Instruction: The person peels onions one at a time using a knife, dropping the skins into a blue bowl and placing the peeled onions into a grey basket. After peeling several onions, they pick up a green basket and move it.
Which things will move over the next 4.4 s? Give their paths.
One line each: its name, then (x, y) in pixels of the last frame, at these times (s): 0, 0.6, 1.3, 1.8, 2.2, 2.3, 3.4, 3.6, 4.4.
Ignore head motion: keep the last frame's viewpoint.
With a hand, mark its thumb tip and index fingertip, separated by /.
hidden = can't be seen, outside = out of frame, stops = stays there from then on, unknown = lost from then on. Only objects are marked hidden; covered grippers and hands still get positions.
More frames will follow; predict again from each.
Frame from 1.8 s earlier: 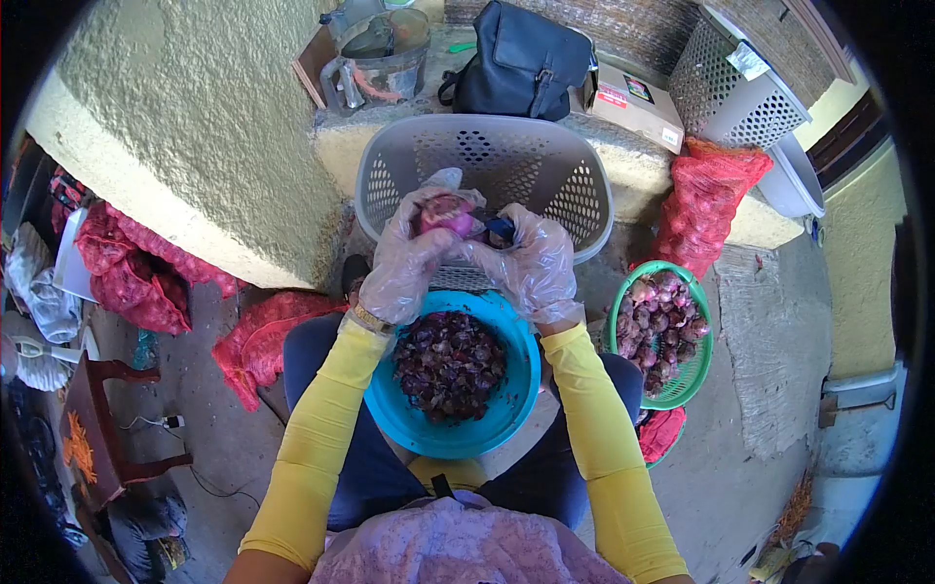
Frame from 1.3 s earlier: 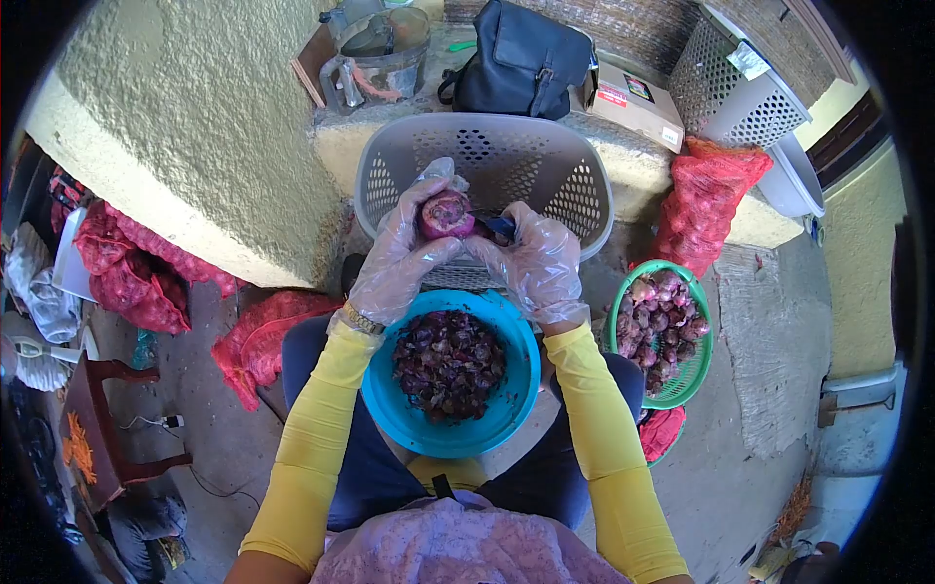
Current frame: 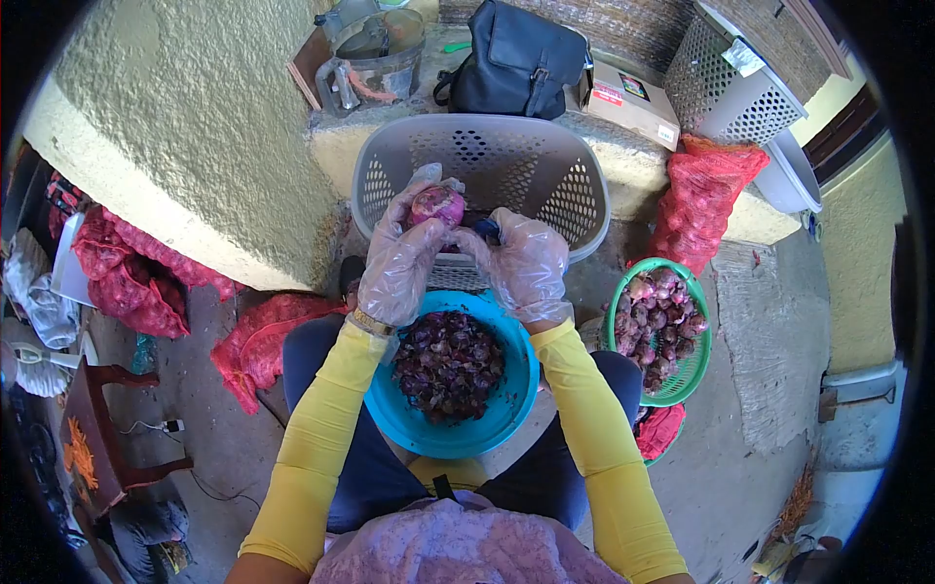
red onion: (437, 209) (439, 211) (429, 210) (433, 215) (449, 226) (449, 226) (453, 233) (440, 230) (455, 240)
knife with blue handle: (484, 228) (472, 222) (458, 225) (486, 224) (492, 228) (492, 228) (529, 226) (504, 254) (488, 238)
left hand: (438, 226)/(431, 176) (411, 213)/(448, 194) (397, 208)/(434, 192) (400, 204)/(446, 192) (421, 211)/(463, 212) (424, 212)/(463, 213) (439, 239)/(451, 205) (429, 236)/(442, 201) (465, 259)/(452, 220)
right hand: (448, 238)/(495, 240) (441, 237)/(486, 238) (464, 240)/(460, 208) (461, 241)/(476, 206) (471, 242)/(472, 207) (472, 242)/(471, 207) (500, 232)/(499, 231) (480, 287)/(487, 278) (472, 254)/(468, 229)

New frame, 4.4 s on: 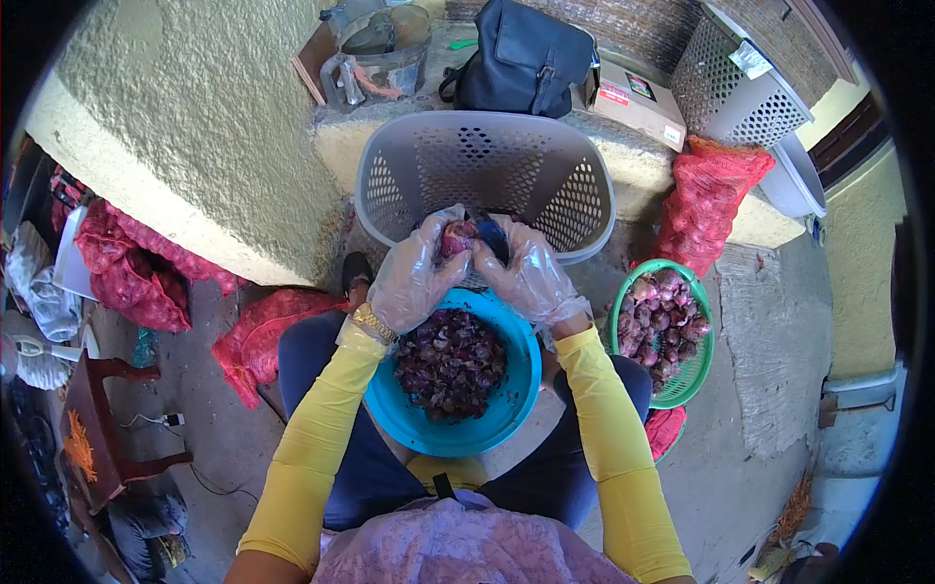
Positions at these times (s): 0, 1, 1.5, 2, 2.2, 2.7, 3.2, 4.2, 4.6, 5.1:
red onion: (459, 238) (462, 237) (462, 242) (459, 234) (459, 228) (442, 230) (450, 236) (447, 223) (448, 229) (447, 240)
knife with blue handle: (492, 237) (517, 221) (503, 229) (508, 222) (514, 220) (493, 229) (495, 232) (515, 222) (505, 226) (502, 238)
left hand: (468, 257)/(455, 217) (461, 247)/(462, 216) (457, 250)/(458, 219) (447, 232)/(466, 207) (434, 216)/(451, 196) (456, 237)/(446, 203) (465, 243)/(449, 207) (452, 238)/(447, 201) (462, 254)/(449, 209) (462, 260)/(449, 222)
right hand: (475, 252)/(472, 227) (491, 233)/(486, 231) (482, 239)/(470, 229) (482, 236)/(475, 230) (487, 231)/(475, 221) (463, 245)/(458, 226) (469, 247)/(460, 226) (478, 245)/(478, 242) (469, 246)/(466, 234) (478, 257)/(479, 237)

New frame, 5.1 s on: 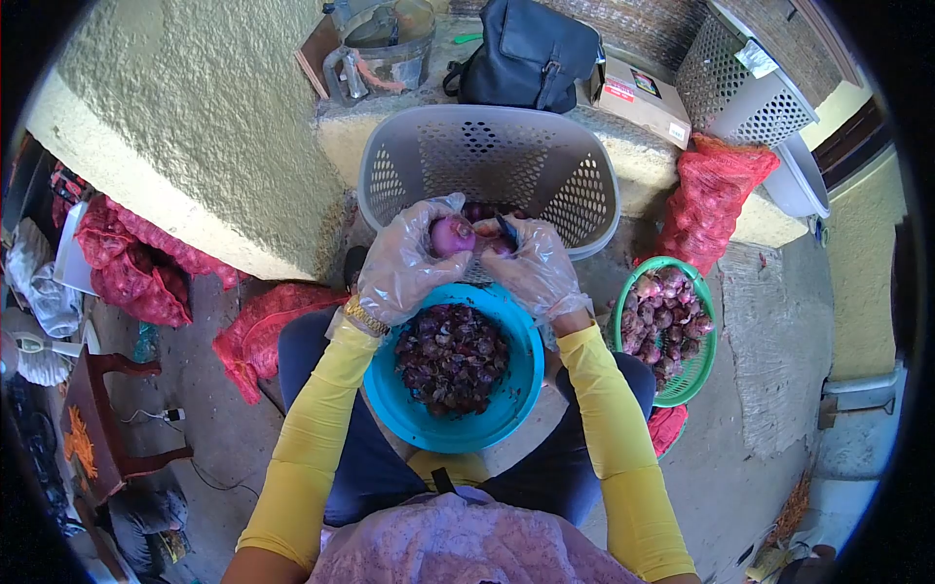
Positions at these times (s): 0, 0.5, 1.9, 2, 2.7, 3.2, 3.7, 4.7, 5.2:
red onion: (451, 235) (450, 223) (427, 210) (425, 207) (462, 215) (470, 214) (468, 211) (462, 226) (463, 232)
knife with blue handle: (507, 234) (530, 219) (527, 230) (517, 245) (509, 224) (515, 221) (510, 221) (500, 221) (491, 233)
left hand: (466, 255)/(453, 216) (449, 225)/(454, 203) (428, 232)/(424, 173) (429, 235)/(420, 175) (466, 245)/(463, 192) (474, 245)/(472, 197) (478, 239)/(469, 183) (437, 196)/(474, 189) (443, 204)/(482, 203)
right hand: (482, 253)/(484, 231) (495, 244)/(496, 233) (489, 266)/(487, 242) (483, 283)/(484, 270) (466, 253)/(470, 206) (474, 244)/(481, 199) unknown

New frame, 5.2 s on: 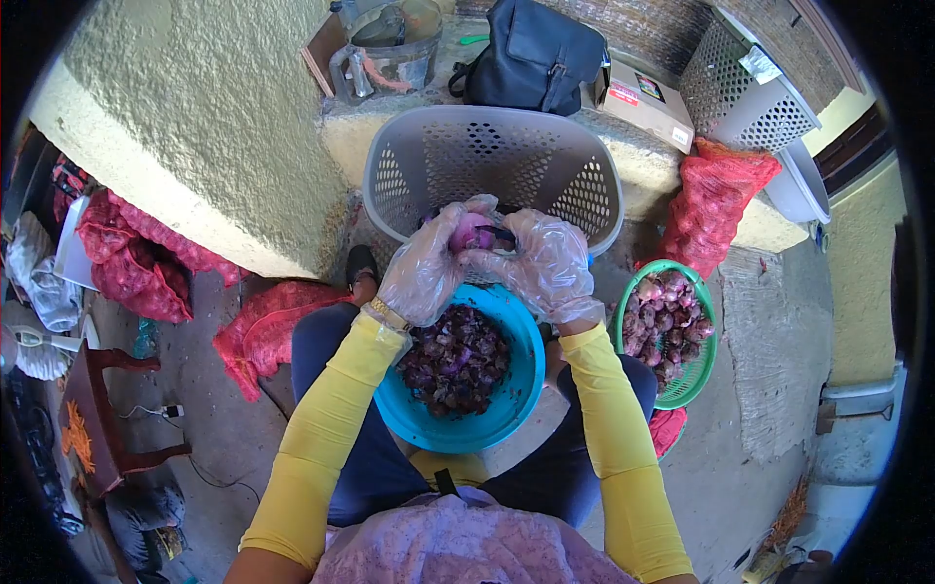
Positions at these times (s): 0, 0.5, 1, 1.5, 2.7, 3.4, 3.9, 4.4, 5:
red onion: (470, 232) (470, 232) (467, 232) (467, 234) (465, 236) (464, 236) (456, 232) (466, 237) (453, 222)
knife with blue handle: (498, 234) (499, 230) (498, 245) (499, 237) (499, 243) (499, 246) (499, 254) (498, 246) (516, 250)
left hand: (451, 204)/(489, 203) (448, 204)/(484, 202) (448, 205)/(480, 203) (454, 211)/(479, 199) (456, 212)/(480, 197) (462, 214)/(480, 196) (439, 200)/(472, 195) (448, 202)/(485, 204) (429, 191)/(452, 198)
right hand: (468, 263)/(500, 233) (470, 261)/(504, 232) (468, 266)/(502, 242) (477, 266)/(510, 235) (474, 265)/(506, 244) (474, 265)/(504, 237) (470, 283)/(507, 254) (476, 261)/(507, 242) (489, 258)/(517, 246)

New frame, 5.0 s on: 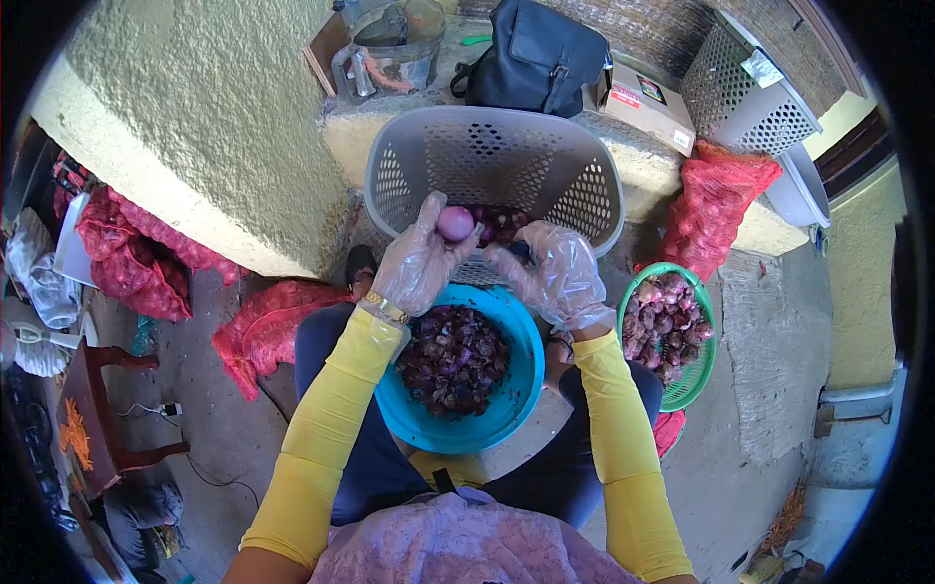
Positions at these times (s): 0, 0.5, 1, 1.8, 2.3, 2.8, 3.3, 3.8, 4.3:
knife with blue handle: (517, 251) (511, 271) (506, 286) (701, 327) (691, 351) (679, 344) (668, 337) (709, 322) (682, 295)
left hand: (430, 192)/(454, 199) (426, 198)/(452, 203) (420, 186)/(456, 194) (436, 172)/(475, 178) (444, 176)/(480, 182) (456, 188)/(485, 193) (444, 189)/(474, 192) stops
right hand: (490, 259)/(518, 248) (512, 273)/(512, 250) (507, 300)/(508, 283) (686, 330)/(697, 325) (674, 358)/(678, 356) (661, 344)/(667, 346) (657, 345)/(665, 348) (689, 317)/(688, 314) (659, 301)/(659, 299)

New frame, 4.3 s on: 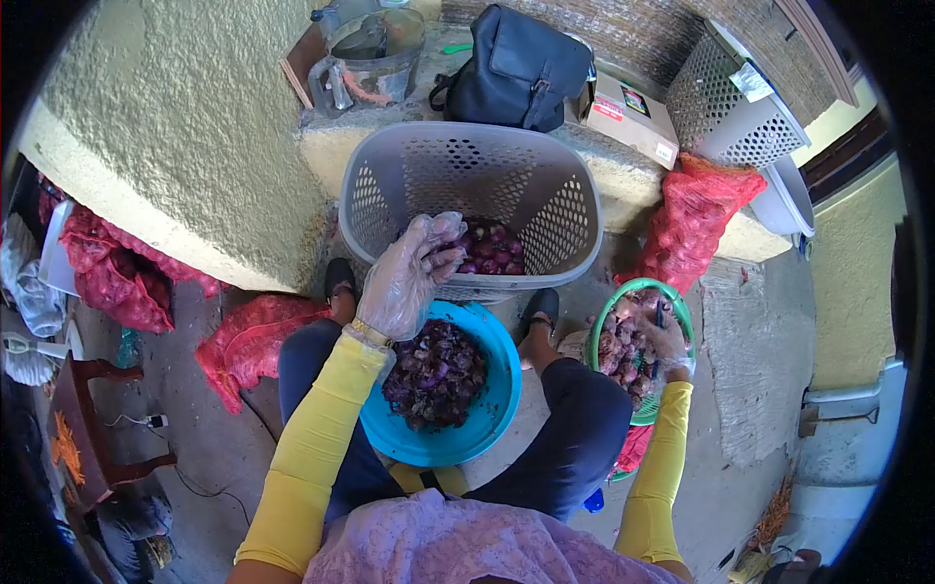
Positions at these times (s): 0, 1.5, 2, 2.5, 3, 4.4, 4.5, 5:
knife with blue handle: (659, 314) (524, 244) (524, 275) (502, 251) (520, 243) (493, 296) (492, 297) (489, 307)
red onion: hidden (469, 244) (448, 236) (440, 252) (462, 259) (458, 270) (457, 272) (459, 285)
left hand: (415, 218)/(449, 219) (465, 261)/(476, 221) (438, 235)/(459, 216) (417, 221)/(461, 246) (475, 285)/(460, 232) (472, 294)/(457, 238) (470, 293)/(457, 239) (470, 302)/(463, 245)
right hand: (636, 319)/(636, 317) (493, 224)/(477, 246) (527, 219)/(494, 245) (473, 263)/(471, 257) (491, 249)/(485, 250) (509, 338)/(507, 285) (498, 339)/(499, 294) (487, 346)/(495, 309)

